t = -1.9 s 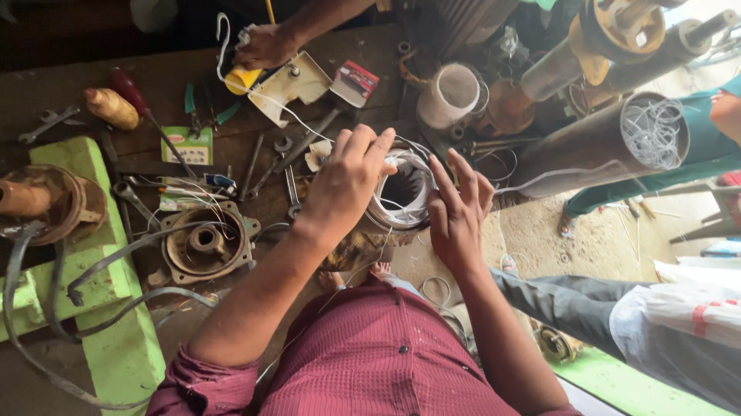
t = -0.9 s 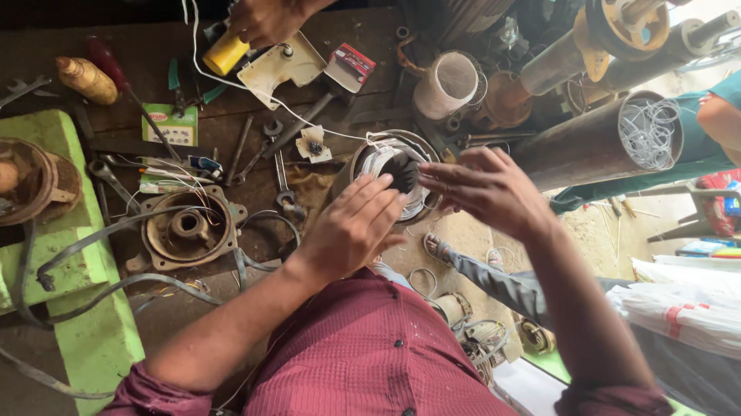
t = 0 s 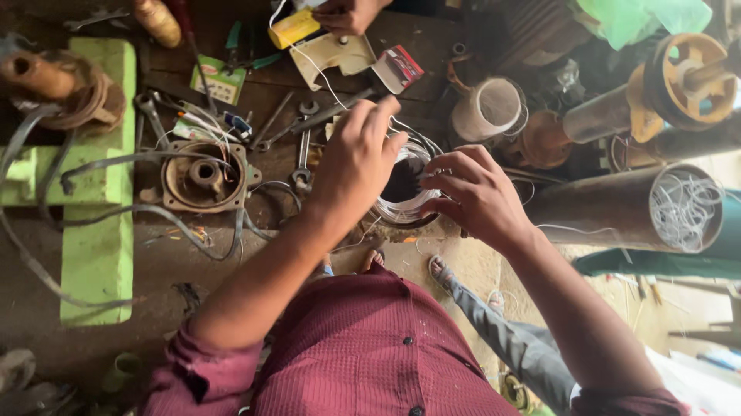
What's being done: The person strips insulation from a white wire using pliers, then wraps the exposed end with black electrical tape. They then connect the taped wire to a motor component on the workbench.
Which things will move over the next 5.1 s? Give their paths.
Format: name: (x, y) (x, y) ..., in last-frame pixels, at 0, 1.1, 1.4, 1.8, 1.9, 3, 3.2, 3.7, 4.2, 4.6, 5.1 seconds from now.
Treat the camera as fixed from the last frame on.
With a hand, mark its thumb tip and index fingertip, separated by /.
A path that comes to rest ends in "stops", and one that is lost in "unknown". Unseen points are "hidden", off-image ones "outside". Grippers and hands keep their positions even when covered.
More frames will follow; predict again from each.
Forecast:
cylindrical motor stator with white windings: (403, 180) (374, 187) (366, 183) (365, 182) (364, 182) (380, 180) (372, 185) stops
brass-handled scissors: hidden hidden hidden (453, 193) (453, 193) (453, 193) (463, 179) (399, 160) (395, 158) hidden hidden
red-handled pliers: hidden hidden hidden hidden hidden hidden (459, 199) (459, 199) (453, 190) (461, 195) (477, 206)
white lead wire with stripped end: (368, 235) (368, 235) (368, 235) (368, 235) (368, 235) (368, 235) (368, 235) (368, 235) (327, 268) (285, 294) (274, 238)
left hand: (401, 137)/(393, 110) (332, 152)/(337, 145) (321, 168)/(323, 143) (347, 194)/(359, 182) (355, 195)/(364, 180) (389, 215)/(356, 174) (348, 260)/(330, 234) (291, 280)/(276, 266) (325, 279)/(323, 261) (260, 315)/(293, 296) (305, 224)/(323, 230)
right hand: (426, 210)/(422, 183) (387, 198)/(386, 168) (384, 197)/(386, 168) (378, 195)/(375, 178) (381, 191)/(375, 178) (448, 214)/(460, 186) (465, 198)/(474, 176) (407, 188)/(393, 164) (443, 189)/(441, 177) (405, 124)/(399, 101) (480, 171)/(481, 150)

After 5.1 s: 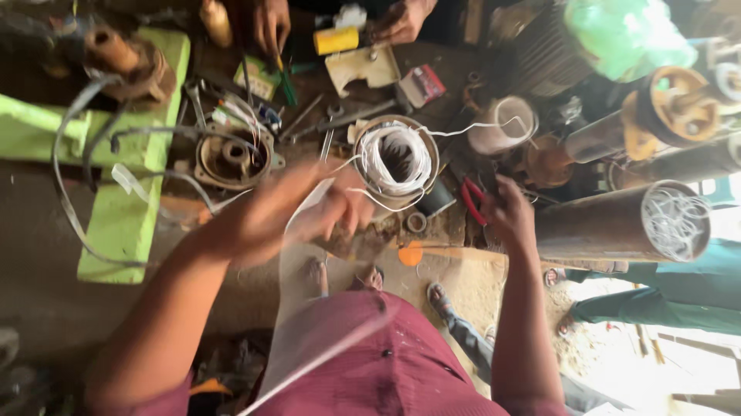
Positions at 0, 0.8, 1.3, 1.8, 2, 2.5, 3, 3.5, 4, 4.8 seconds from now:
small dark knife blade: hidden (491, 221) (485, 230) (481, 234) (479, 243) (610, 375) (490, 264) (474, 258) (477, 299) (518, 365)
white lead wire with stripped end: (313, 202) (531, 212) (526, 217) (514, 239) (474, 231) (520, 274) (495, 267) (486, 271) (471, 280) (490, 296)
left hand: (334, 204)/(349, 214) (465, 213)/(475, 209) (475, 228)/(474, 216) (466, 238)/(463, 229) (463, 238)/(465, 226) (464, 254)/(457, 243) (459, 258)/(452, 246) (460, 261)/(460, 246) (457, 256)/(457, 248) (456, 256)/(459, 249)
right hand: (488, 199)/(491, 180) (485, 243)/(489, 215) (483, 253)/(487, 225) (477, 257)/(478, 227) (468, 255)/(479, 230) (587, 385)/(610, 355) (466, 280)/(489, 239) (461, 267)/(471, 235) (470, 301)/(476, 274) (514, 358)/(528, 343)

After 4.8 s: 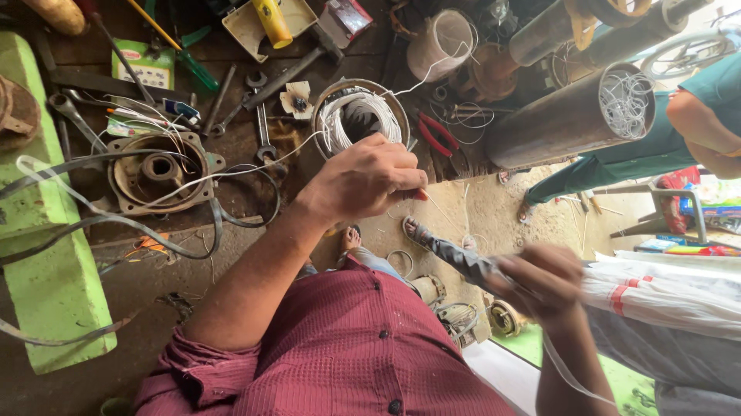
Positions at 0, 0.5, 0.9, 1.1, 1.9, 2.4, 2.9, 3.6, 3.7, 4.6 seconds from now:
small dark knife blade: (500, 277) (449, 224) (447, 196) (443, 194) (448, 180) (444, 221) (439, 207) (471, 234) (454, 221) (457, 228)
white lead wire with stripped end: (469, 237) (466, 204) (459, 194) (463, 197) (457, 200) (462, 201) (467, 202) (473, 212) (471, 212) (434, 200)
left hand: (416, 197)/(418, 189) (426, 197)/(412, 188) (422, 191)/(418, 185) (424, 190)/(415, 186) (417, 196)/(416, 187) (428, 202)/(418, 192) (424, 199)/(414, 186) (418, 201)/(403, 192) (412, 199)/(403, 190) (386, 194)/(366, 186)
right hand: (494, 271)/(504, 256) (443, 246)/(444, 208) (446, 214)/(437, 185) (439, 212)/(436, 186) (435, 196)/(444, 161) (445, 239)/(445, 206) (429, 217)/(431, 189) (463, 256)/(473, 209) (442, 242)/(447, 210) (459, 247)/(462, 222)

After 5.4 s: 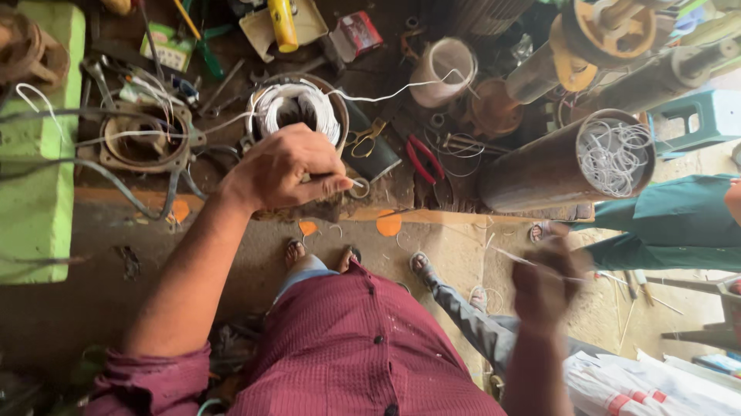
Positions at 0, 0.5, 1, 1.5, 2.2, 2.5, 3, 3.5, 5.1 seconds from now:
small dark knife blade: (521, 261) (432, 230) (389, 214) hidden hidden hidden hidden hidden hidden
white lead wire with stripped end: (359, 185) (388, 207) (351, 207) stops
dark grey power cable: (70, 113) (70, 113) (70, 113) (70, 113) (70, 113) outside outside (82, 218) (253, 111)
left hand: (352, 188)/(338, 183) (537, 269)/(532, 266) (170, 292)/(173, 285) (93, 156)/(72, 150) (144, 123)/(130, 132) (150, 160)/(151, 164) (108, 108)/(126, 123) (123, 118)/(145, 103) (91, 47)/(92, 48)
right hand: (515, 252)/(519, 247) (409, 181)/(405, 178) (433, 224)/(425, 221) (403, 242)/(401, 228) (281, 191)/(282, 179) (227, 116)/(242, 111) (253, 137)/(254, 130) (260, 178)/(260, 170) (300, 98)/(294, 105)

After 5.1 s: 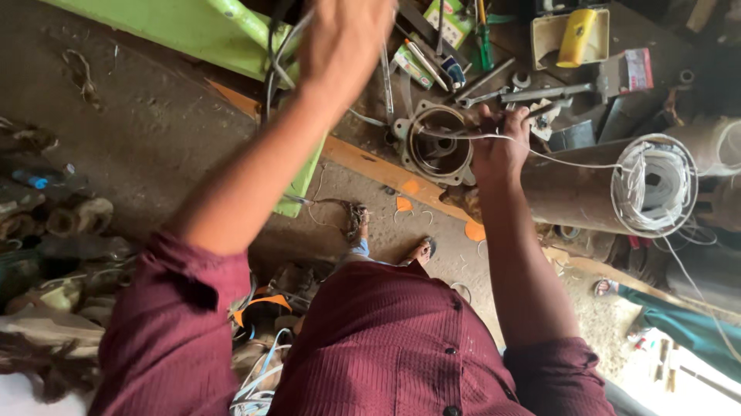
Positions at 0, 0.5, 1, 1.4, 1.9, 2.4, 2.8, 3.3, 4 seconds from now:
dark grey power cable: (515, 116) (505, 128) (487, 98) (505, 114) (513, 163) (460, 122) (493, 117) (424, 137) (468, 112)
rusty metal motor end cover: (441, 142) (426, 145) (418, 135) (420, 134) (435, 118) (435, 118) (435, 118) (446, 123) (431, 128)
left hand: outside (391, 161)/(392, 128) (386, 161)/(375, 138) (388, 156)/(378, 147) (365, 95)/(354, 98) (396, 66)/(410, 33) (387, 140)/(372, 135) (437, 65)/(425, 62) (456, 66)/(413, 25)
right hand: (525, 103)/(510, 106) (462, 141)/(467, 139) (445, 127)/(448, 125) (453, 135)/(457, 135) (470, 159)/(472, 161) (467, 116)/(462, 119) (505, 115)/(480, 121) (428, 116)/(418, 127) (530, 90)/(498, 102)

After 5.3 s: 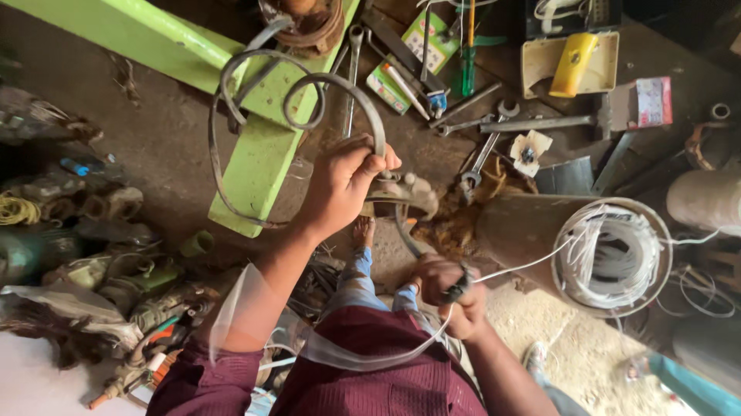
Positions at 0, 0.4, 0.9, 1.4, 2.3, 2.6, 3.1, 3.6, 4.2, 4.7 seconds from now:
dark grey power cable: (408, 235) (425, 218) (440, 145) (409, 193) (374, 212) (388, 216) (455, 228) (478, 232) (458, 218) (479, 191)
rusty metal motor end cover: (394, 196) (392, 173) (399, 180) (403, 168) (400, 168) (409, 173) (421, 178) stops
left hand: (383, 153)/(387, 162) (366, 129)/(382, 143) (402, 108)/(388, 123) (410, 106)/(390, 124) (379, 84)/(364, 107) (394, 89)/(375, 111) (333, 133)/(322, 126) (359, 135)/(345, 136) (382, 146)/(368, 173) (401, 119)/(400, 117)
right hand: (443, 309)/(448, 307) (483, 276)/(468, 295) (437, 172)/(427, 190) (402, 199)/(386, 223) (387, 278)/(392, 304) (409, 301)/(408, 311) (569, 271)/(523, 279) (619, 286)/(560, 293) (537, 263)/(501, 232) (463, 167)/(426, 175)

